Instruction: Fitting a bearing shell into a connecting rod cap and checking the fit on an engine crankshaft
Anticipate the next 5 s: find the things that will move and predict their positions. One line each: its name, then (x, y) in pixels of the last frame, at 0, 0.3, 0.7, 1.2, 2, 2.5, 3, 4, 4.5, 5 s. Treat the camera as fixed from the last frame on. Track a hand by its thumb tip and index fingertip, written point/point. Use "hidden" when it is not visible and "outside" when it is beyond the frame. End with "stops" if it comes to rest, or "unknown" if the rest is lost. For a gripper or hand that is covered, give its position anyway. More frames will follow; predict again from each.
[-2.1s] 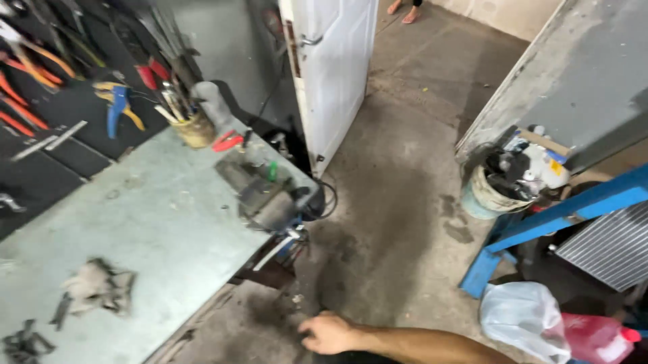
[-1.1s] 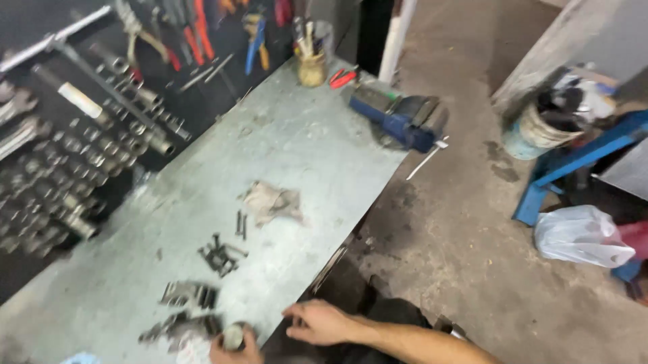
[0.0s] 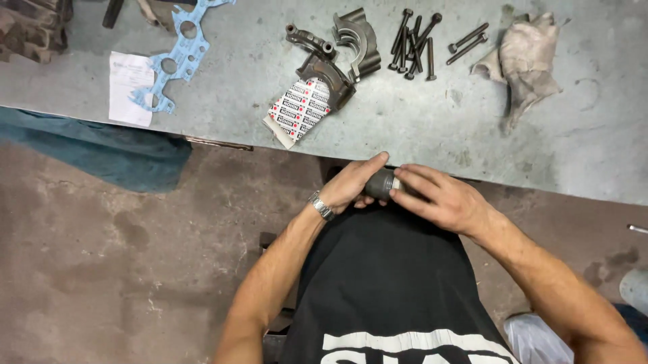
small dark grey grease jar: (380, 183) (387, 171) (405, 164) (398, 169) outside outside outside outside outside outside
round grey jar lid: (398, 184) (439, 136) (443, 119) (443, 119) hidden hidden hidden hidden hidden hidden
left hand: (386, 154)/(389, 179) (371, 136)/(404, 155) (380, 145)/(405, 139) (384, 164)/(389, 145) outside outside outside outside outside outside
right hand: (403, 197)/(394, 189) (426, 154)/(450, 133) (454, 188)/(453, 164) (413, 204)/(410, 180) outside outside outside outside outside outside

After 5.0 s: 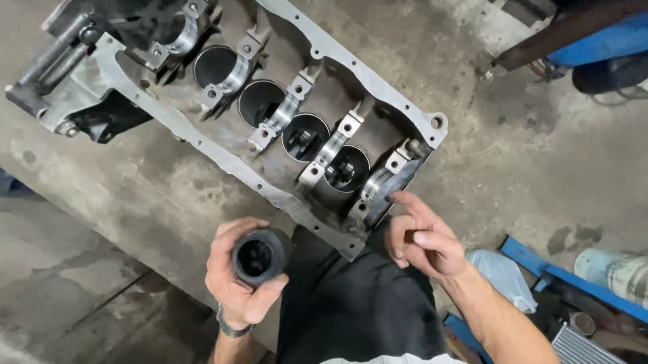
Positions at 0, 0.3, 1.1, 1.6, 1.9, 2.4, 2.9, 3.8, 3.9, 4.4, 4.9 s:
small dark grey grease jar: (261, 256) (260, 255) (273, 248) (284, 253) (283, 251) (311, 247) (348, 226) (313, 195) (316, 195) (313, 193) (311, 192)
left hand: (283, 279)/(254, 229) (279, 273)/(249, 229) (289, 269)/(266, 225) (299, 271)/(278, 225) (299, 271)/(277, 225) (331, 256)/(300, 225) (330, 252)/(341, 211) (307, 189)/(294, 178) (311, 189)/(297, 177) (315, 189)/(293, 173) (317, 191)/(292, 173)
right hand: (416, 238)/(392, 197) (407, 243)/(385, 200) (391, 224)/(397, 183) (384, 222)/(388, 190) (381, 228)/(374, 179) (404, 195)/(386, 173) (372, 245)/(380, 239) (390, 214)/(386, 187) (398, 199)/(382, 174) (389, 207)/(377, 178) (381, 208)/(376, 174)

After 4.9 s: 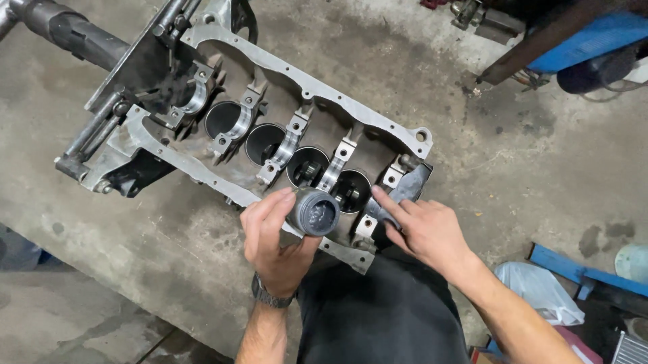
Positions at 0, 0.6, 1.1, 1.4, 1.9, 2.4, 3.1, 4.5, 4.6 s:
small dark grey grease jar: (314, 211) (315, 211) (316, 213) (312, 214) (356, 220) (245, 157) (237, 135) (251, 142) (252, 142)
left hand: (320, 210)/(295, 196) (323, 209)/(296, 196) (324, 212)/(298, 197) (323, 210)/(292, 198) (336, 217)/(347, 214) (235, 160)/(224, 144) (231, 139)/(226, 126) (220, 144)/(241, 124) (221, 147)/(242, 125)
right hand: (386, 222)/(375, 191) (409, 215)/(390, 194) (391, 248)/(373, 210) (429, 190)/(396, 174) (390, 238)/(363, 221) (357, 195)/(341, 173) (348, 201)/(331, 172) (358, 200)/(331, 164) (370, 188)/(331, 157)

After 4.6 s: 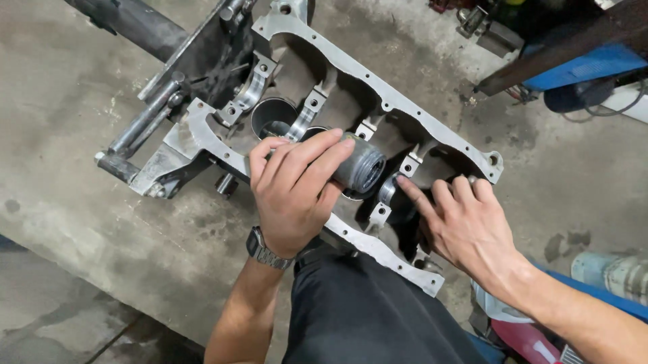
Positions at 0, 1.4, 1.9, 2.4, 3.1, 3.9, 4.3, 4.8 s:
small dark grey grease jar: (357, 165) (356, 167) (357, 162) (355, 160) (353, 159) (352, 158) (352, 158) (347, 155)
left hand: (319, 165)/(349, 146) (330, 163)/(357, 143) (319, 161)/(352, 142) (317, 162)/(346, 140) (316, 163)/(344, 139) (316, 160)/(342, 138) (316, 160)/(342, 138) (322, 163)/(333, 137)
right hand: (432, 209)/(398, 175) (387, 212)/(374, 170) (435, 204)/(377, 170) (422, 215)/(399, 187) (424, 211)/(391, 179) (422, 214)/(397, 211) (426, 219)/(392, 212) (423, 216)/(390, 189)

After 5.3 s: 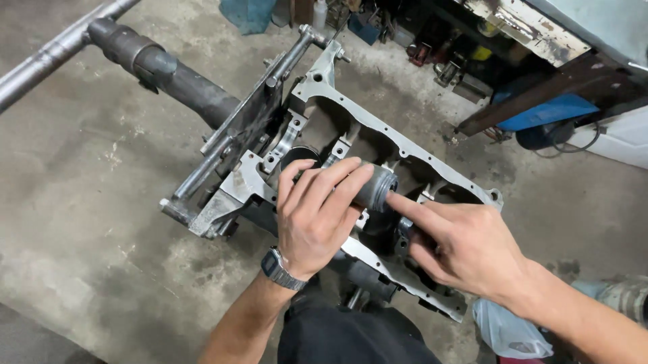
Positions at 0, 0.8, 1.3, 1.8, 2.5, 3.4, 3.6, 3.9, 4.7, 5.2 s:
small dark grey grease jar: (373, 187) (344, 206) (315, 185) (319, 181) (325, 179) (332, 174) (329, 171) (328, 168) (326, 169) (332, 171)
left hand: (339, 189)/(368, 168) (330, 207)/(331, 188) (315, 187)/(300, 161) (314, 184)/(303, 158) (324, 190)/(312, 157) (315, 174)/(326, 155) (314, 172)/(323, 154) (312, 170)/(321, 151) (309, 171)/(318, 152) (317, 170)/(321, 156)
right hand: (419, 237)/(391, 195) (437, 226)/(424, 180) (392, 228)/(369, 197) (389, 228)/(363, 206) (388, 236)/(373, 241) (415, 218)/(393, 200) (392, 216)/(375, 192) (389, 222)/(375, 198) (403, 226)/(374, 199) (394, 227)/(375, 206)

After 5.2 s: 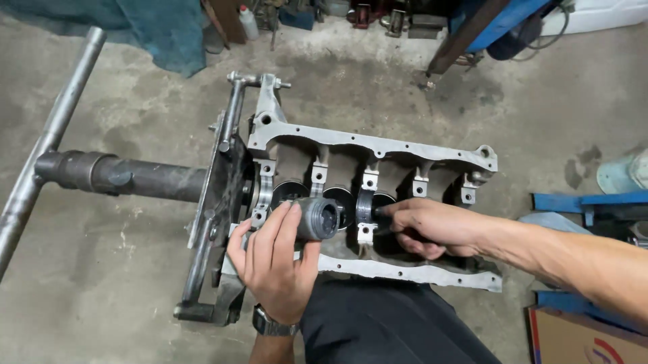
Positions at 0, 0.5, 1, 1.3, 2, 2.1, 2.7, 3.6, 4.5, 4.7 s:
right hand: (401, 231)/(375, 211) (391, 219)/(369, 197) (394, 206)/(373, 198) (408, 225)/(374, 219) (401, 210)/(353, 193) (395, 220)/(360, 208) (404, 207)/(364, 208) (406, 235)/(380, 214) (407, 236)/(369, 222) (366, 244)/(337, 218)

